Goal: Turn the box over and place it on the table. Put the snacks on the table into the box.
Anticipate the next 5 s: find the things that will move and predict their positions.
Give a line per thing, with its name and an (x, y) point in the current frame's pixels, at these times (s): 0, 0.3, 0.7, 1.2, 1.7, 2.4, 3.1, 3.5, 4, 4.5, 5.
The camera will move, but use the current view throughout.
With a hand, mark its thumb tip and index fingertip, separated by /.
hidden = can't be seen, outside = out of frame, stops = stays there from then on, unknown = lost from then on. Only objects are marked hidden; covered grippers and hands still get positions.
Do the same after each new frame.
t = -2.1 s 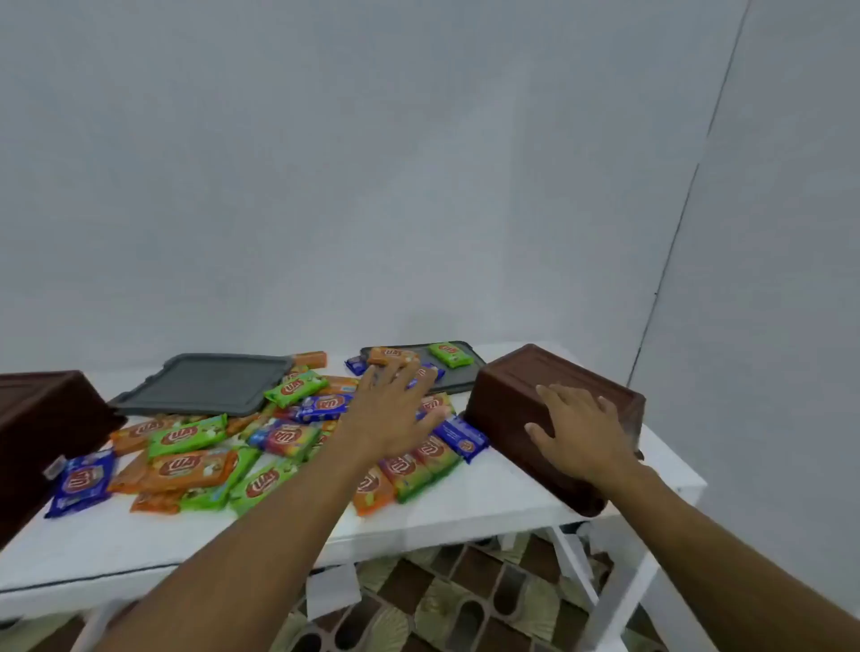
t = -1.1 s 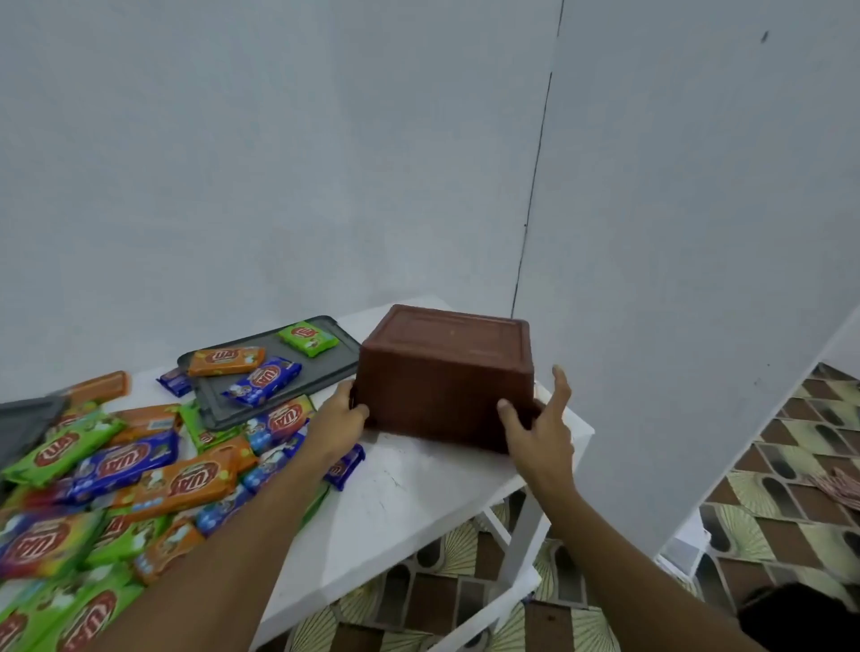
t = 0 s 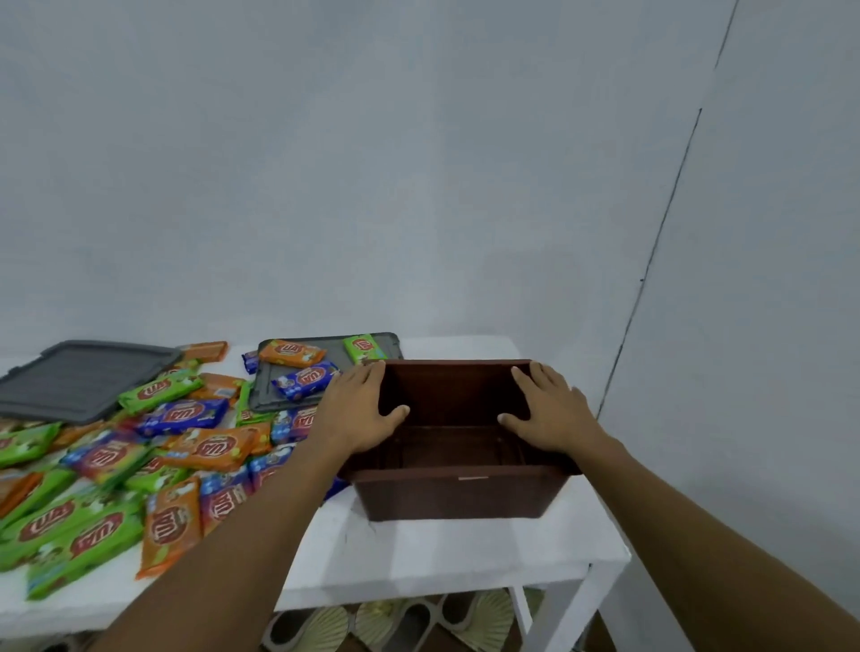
rainbow snack packet: (224, 497) (224, 497) (224, 497) (230, 499) (174, 486) (218, 438) (428, 409) (421, 446) (426, 440) (420, 447) (421, 447)
rainbow snack packet: (271, 468) (271, 468) (271, 468) (271, 468) (268, 485) (289, 402) (484, 435) (479, 444) (476, 433) (475, 444) (474, 445)
left hand: (408, 400)/(381, 353) (404, 393)/(382, 357) (285, 464)/(285, 422) (228, 535)/(251, 452) (128, 522)/(155, 489) (202, 476)/(213, 399) (426, 434)/(428, 383) (400, 454)/(421, 414) (411, 447)/(428, 414) (407, 453)/(403, 427) (235, 448)/(250, 424)
right hand: (499, 412)/(517, 362) (495, 413)/(505, 365) (401, 417)/(395, 388) (288, 475)/(275, 438) (265, 508)/(247, 450) (298, 393)/(287, 379) (501, 426)/(490, 415) (493, 460)/(476, 418) (486, 446)/(482, 414) (481, 455)/(473, 427) (341, 386)/(336, 386)

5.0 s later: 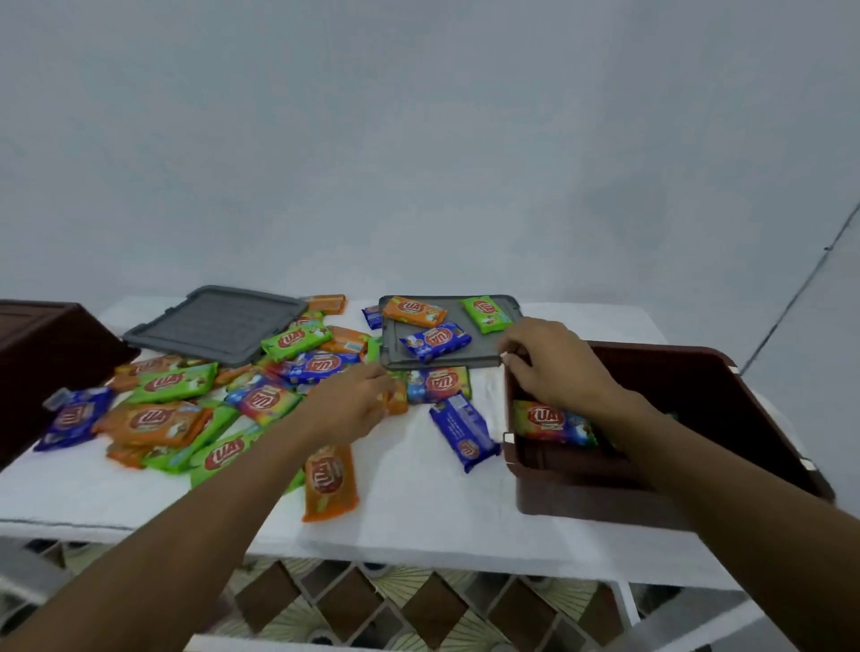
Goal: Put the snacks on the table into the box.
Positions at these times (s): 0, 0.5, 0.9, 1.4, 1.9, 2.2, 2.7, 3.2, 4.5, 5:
orange snack packet: (328, 479) (328, 479) (329, 478) (349, 468) (409, 383) (530, 333) (584, 465) (564, 467) stops
orange snack packet: (353, 395) (353, 395) (390, 411) (414, 378) (498, 335) (646, 387) (665, 474) stops
blue snack packet: (320, 364) (320, 364) (320, 364) (320, 364) (320, 364) (320, 364) (320, 364) (320, 364) (341, 366) (323, 378)
left hand: (388, 406)/(398, 383) (308, 488)/(341, 439) (344, 478)/(340, 434) (360, 492)/(352, 410) (406, 420)/(406, 342) (537, 344)/(542, 291) (573, 459)/(592, 457) (568, 445)/(583, 455) (331, 382)/(339, 342) (333, 354)/(332, 331)
right hand: (507, 354)/(499, 353) (365, 410)/(360, 387) (378, 442)/(399, 389) (396, 373)/(420, 345) (502, 329)/(497, 309) (639, 370)/(644, 360) (686, 455)/(657, 461) (671, 448)/(640, 456) (455, 339)/(436, 329) (396, 336)/(426, 332)

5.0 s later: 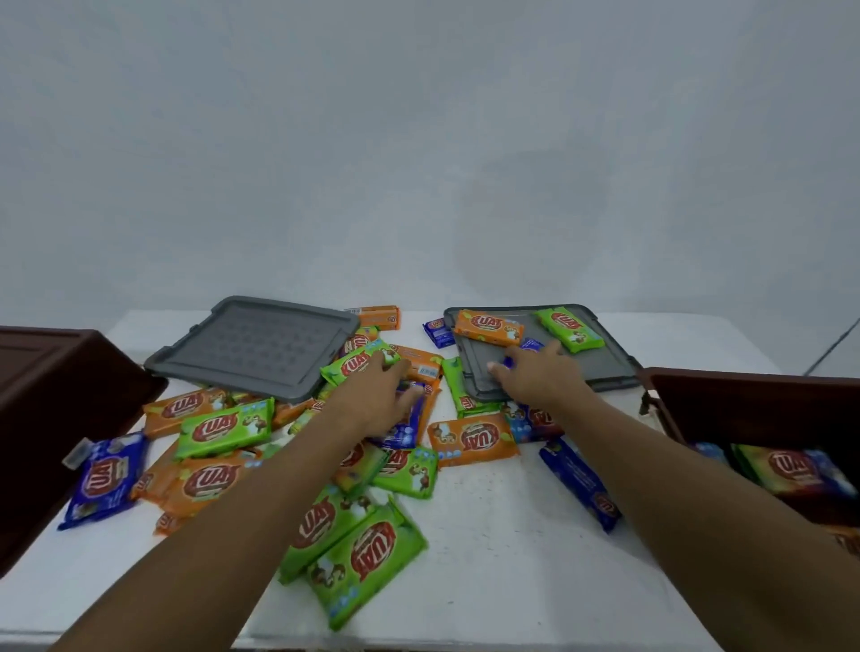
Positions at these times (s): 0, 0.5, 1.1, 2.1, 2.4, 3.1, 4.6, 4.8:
blue snack packet: (402, 414) (403, 408) (595, 370) (714, 464) stops
blue snack packet: (524, 352) (518, 367) (728, 373) (788, 467) (790, 465) (801, 469) stops
green snack packet: (367, 558) (367, 558) (367, 558) (367, 558) (367, 558) hidden (502, 523) (508, 524)
left hand: (418, 388)/(408, 357) (390, 430)/(415, 374) (614, 398)/(593, 339) (712, 485)/(721, 418) (712, 490)/(699, 425) (629, 423)/(622, 386) (383, 493)/(403, 446) (394, 490)/(414, 443)
right hand: (489, 363)/(513, 355) (514, 405)/(530, 322) (730, 420)/(718, 348) (810, 495)/(779, 431) (811, 492)/(782, 429) (753, 431)/(728, 424) (505, 521)/(507, 496) (524, 522)/(515, 492)

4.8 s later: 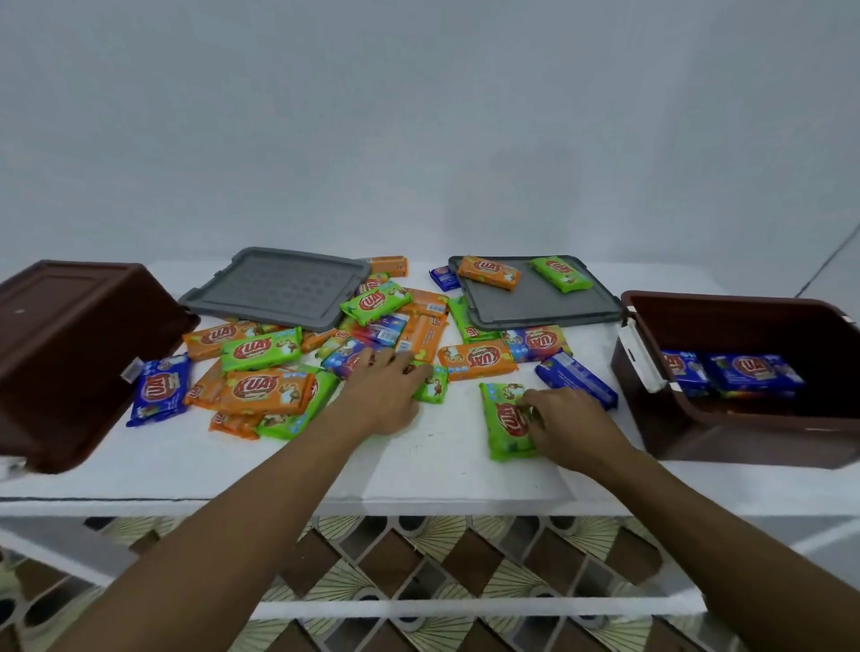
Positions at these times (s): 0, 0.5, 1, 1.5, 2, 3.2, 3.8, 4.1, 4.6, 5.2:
green snack packet: (427, 383) (420, 382) (429, 384) (440, 379) (435, 385) (719, 409) (708, 411) stops
green snack packet: (509, 419) (495, 413) (517, 382) (634, 311) (644, 319) (758, 415) stops
left hand: (413, 395)/(428, 359) (415, 398)/(427, 354) (430, 401)/(439, 366) (453, 395)/(450, 358) (448, 399)/(435, 357) (699, 404)/(696, 402) (719, 375)/(709, 378) (706, 362)/(689, 358) (464, 394)/(461, 375) (318, 408)/(310, 364)
right hand: (523, 413)/(515, 394) (507, 424)/(498, 387) (524, 408)/(512, 341) (639, 343)/(629, 279) (652, 353)/(639, 291) (794, 415)/(756, 400) (783, 397)/(746, 383) (774, 368)/(736, 363) (588, 331)/(564, 323) (441, 403)/(449, 384)

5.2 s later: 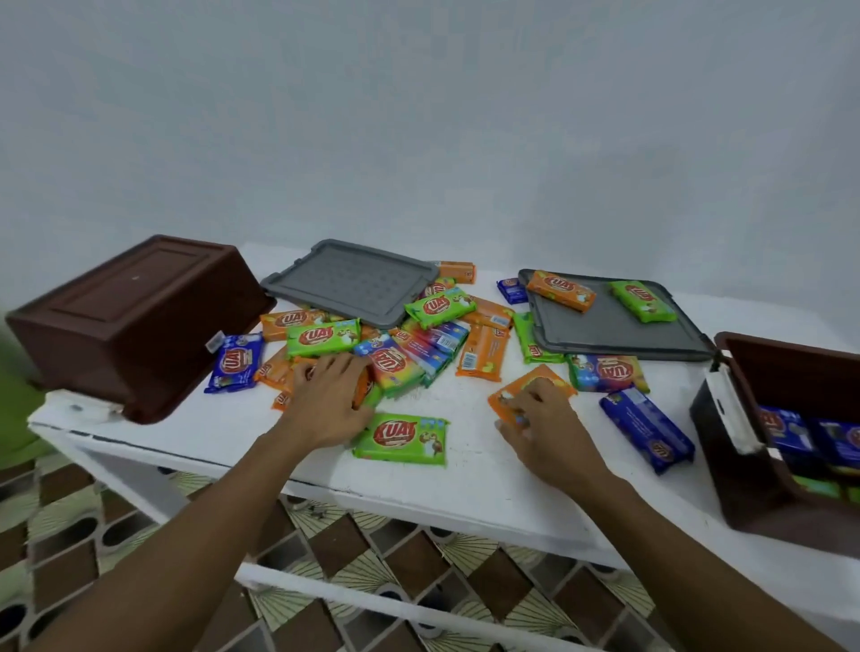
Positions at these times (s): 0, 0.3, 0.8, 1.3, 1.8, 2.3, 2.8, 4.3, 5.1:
orange snack packet: (336, 379) (339, 386) (411, 373) (653, 355) outside (805, 427) (813, 430) (785, 419) (785, 419)
orange snack packet: (529, 394) (516, 406) (529, 389) (769, 358) outside outside outside outside outside
green snack packet: (402, 438) (402, 438) (402, 438) (402, 438) (402, 438) (402, 438) (402, 438) (471, 433) (476, 420)
blue snack packet: (646, 428) (646, 428) (646, 428) (646, 428) (646, 428) hidden hidden (575, 419) (564, 442)
left hand: (372, 405)/(370, 360) (343, 411)/(348, 357) (427, 387)/(423, 333) (662, 383)/(652, 309) outside (770, 435)/(794, 389) (794, 430)/(775, 403) (491, 414)/(493, 404) (481, 449)/(480, 368)
right hand: (494, 420)/(505, 402) (487, 418)/(534, 384) (514, 429)/(533, 347) (753, 389)/(777, 326) outside outside outside (559, 432)/(580, 394) (548, 430)/(570, 406)

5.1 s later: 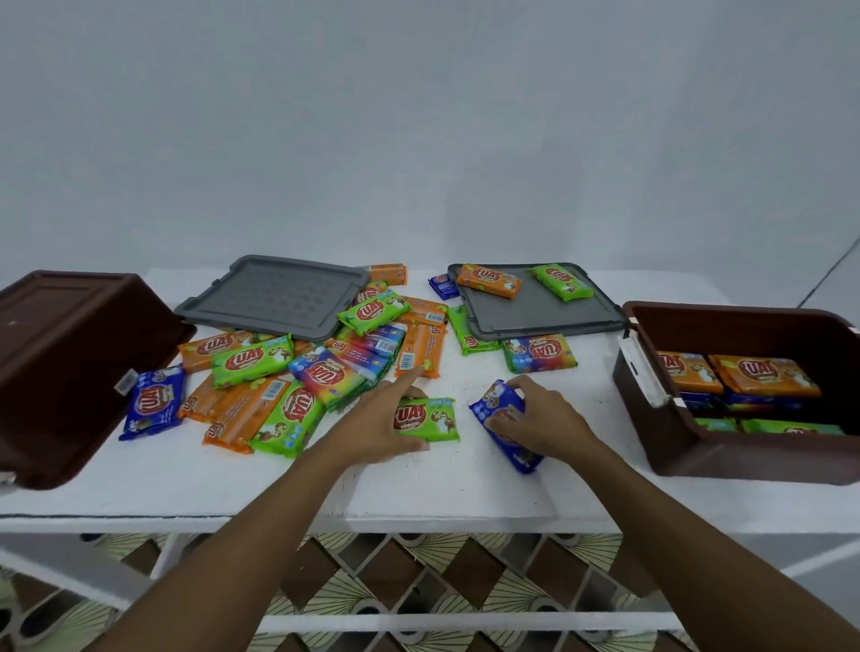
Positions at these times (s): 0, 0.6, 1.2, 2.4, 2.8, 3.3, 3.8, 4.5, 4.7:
green snack packet: (421, 418) (522, 353) (779, 391) (717, 424) (717, 424) (717, 424) (717, 424) (717, 424) hidden
blue snack packet: (507, 425) (623, 345) (814, 419) (808, 429) stops
orange snack packet: (421, 350) (421, 350) (421, 350) (421, 350) (421, 350) (443, 362) (439, 371) (451, 405) (480, 386)
rainbow snack packet: (539, 352) (539, 352) (539, 352) (539, 352) (539, 352) (534, 361) (504, 393) (512, 374) (548, 352)
left hand: (430, 446)/(419, 367) (522, 375)/(520, 318) (761, 415)/(762, 360) (688, 352)/(673, 331) (506, 367)/(494, 336) (447, 389)/(442, 382) (436, 378)/(427, 351) (443, 418)/(469, 375) (491, 410)/(486, 357)
right hand: (490, 416)/(508, 390) (625, 326)/(634, 312) (824, 409)/(824, 400) (758, 354)/(727, 353) (617, 323)/(595, 317) (499, 395)/(517, 362) (490, 411)/(514, 368) (509, 400)/(513, 344) (543, 379)/(545, 325)

